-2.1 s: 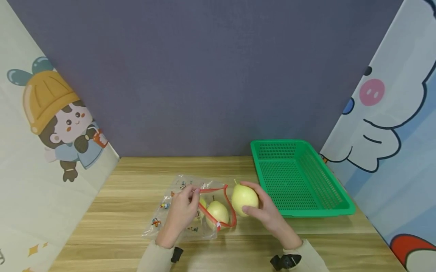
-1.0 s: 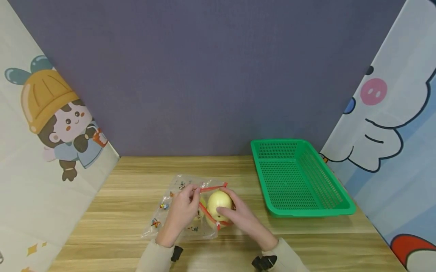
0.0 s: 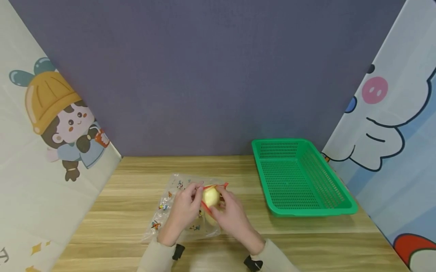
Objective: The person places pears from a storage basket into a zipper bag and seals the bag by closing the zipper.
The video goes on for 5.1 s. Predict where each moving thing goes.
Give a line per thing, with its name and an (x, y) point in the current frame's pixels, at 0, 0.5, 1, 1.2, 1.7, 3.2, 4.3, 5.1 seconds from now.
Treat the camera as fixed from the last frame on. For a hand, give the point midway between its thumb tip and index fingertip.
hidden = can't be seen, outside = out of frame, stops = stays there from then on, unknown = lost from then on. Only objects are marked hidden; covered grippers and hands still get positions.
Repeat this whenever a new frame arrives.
yellow pear: (211, 197) (209, 196) (208, 196) (208, 196) (208, 196) (214, 198) (220, 191) (223, 195)
clear zipper bag with red seal: (189, 206) (190, 206) (191, 206) (191, 206) (192, 206) (202, 202) (205, 198) (209, 197)
left hand: (205, 191) (204, 189) (204, 189) (204, 190) (205, 191) (210, 196) (198, 228) (177, 215)
right hand: (214, 198) (212, 203) (227, 191) (228, 184) (226, 186) (237, 198) (243, 198) (251, 196)

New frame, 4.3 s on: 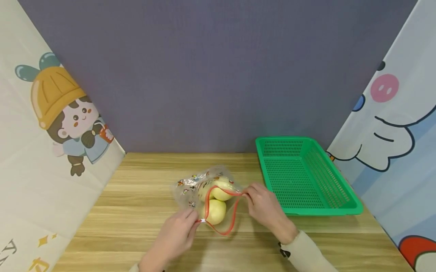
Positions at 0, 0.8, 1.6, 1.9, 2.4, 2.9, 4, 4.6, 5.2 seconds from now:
yellow pear: (222, 189) (226, 193) (225, 190) (228, 191) (235, 209) (236, 211) stops
clear zipper bag with red seal: (208, 196) (212, 194) (215, 189) (216, 186) (220, 191) stops
left hand: (200, 226) (179, 212) (172, 187) (172, 178) (175, 170) (179, 167) stops
right hand: (246, 197) (254, 195) (262, 177) (266, 170) (271, 162) (272, 160) (210, 153) (183, 163) (185, 169)

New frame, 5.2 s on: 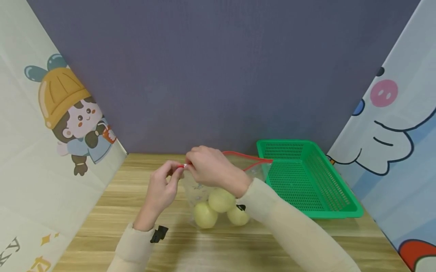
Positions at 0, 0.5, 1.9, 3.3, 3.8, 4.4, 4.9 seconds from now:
right hand: (188, 170) (194, 169) (209, 167) (223, 165) (229, 164) (238, 164) (245, 163)

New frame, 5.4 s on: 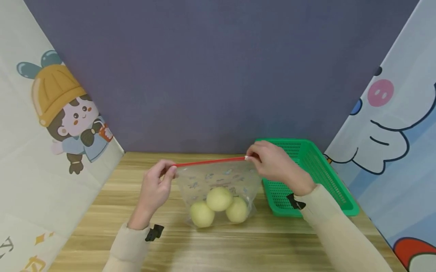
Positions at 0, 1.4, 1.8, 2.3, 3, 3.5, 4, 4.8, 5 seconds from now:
yellow pear: (237, 210) (237, 210) (237, 210) (238, 210) (234, 198) (235, 185) (236, 180) (237, 186) (235, 188)
clear zipper bag with red seal: (219, 191) (219, 191) (220, 190) (220, 190) (218, 179) (221, 166) (222, 166) (220, 191) (219, 199)
left hand: (177, 169) (176, 168) (177, 168) (177, 164) (177, 152) (183, 137) (182, 144) (176, 202) (175, 218)
right hand: (249, 161) (264, 160) (267, 159) (269, 161) (267, 155) (267, 142) (267, 152) (265, 206) (266, 224)

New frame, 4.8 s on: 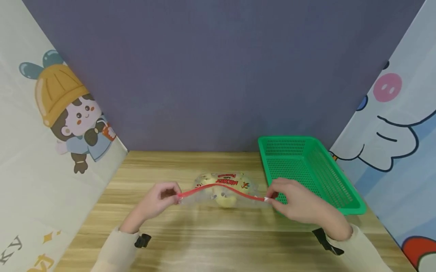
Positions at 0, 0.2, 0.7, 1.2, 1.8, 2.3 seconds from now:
yellow pear: (241, 185) (239, 187) (232, 188) stops
clear zipper bag with red seal: (223, 190) (223, 198) (223, 214) (224, 223) (227, 217) (228, 213)
left hand: (180, 201) (179, 217) (192, 226) (209, 220) (214, 218) (213, 213)
right hand: (269, 204) (271, 223) (275, 252) (266, 257) (247, 222) (247, 216)

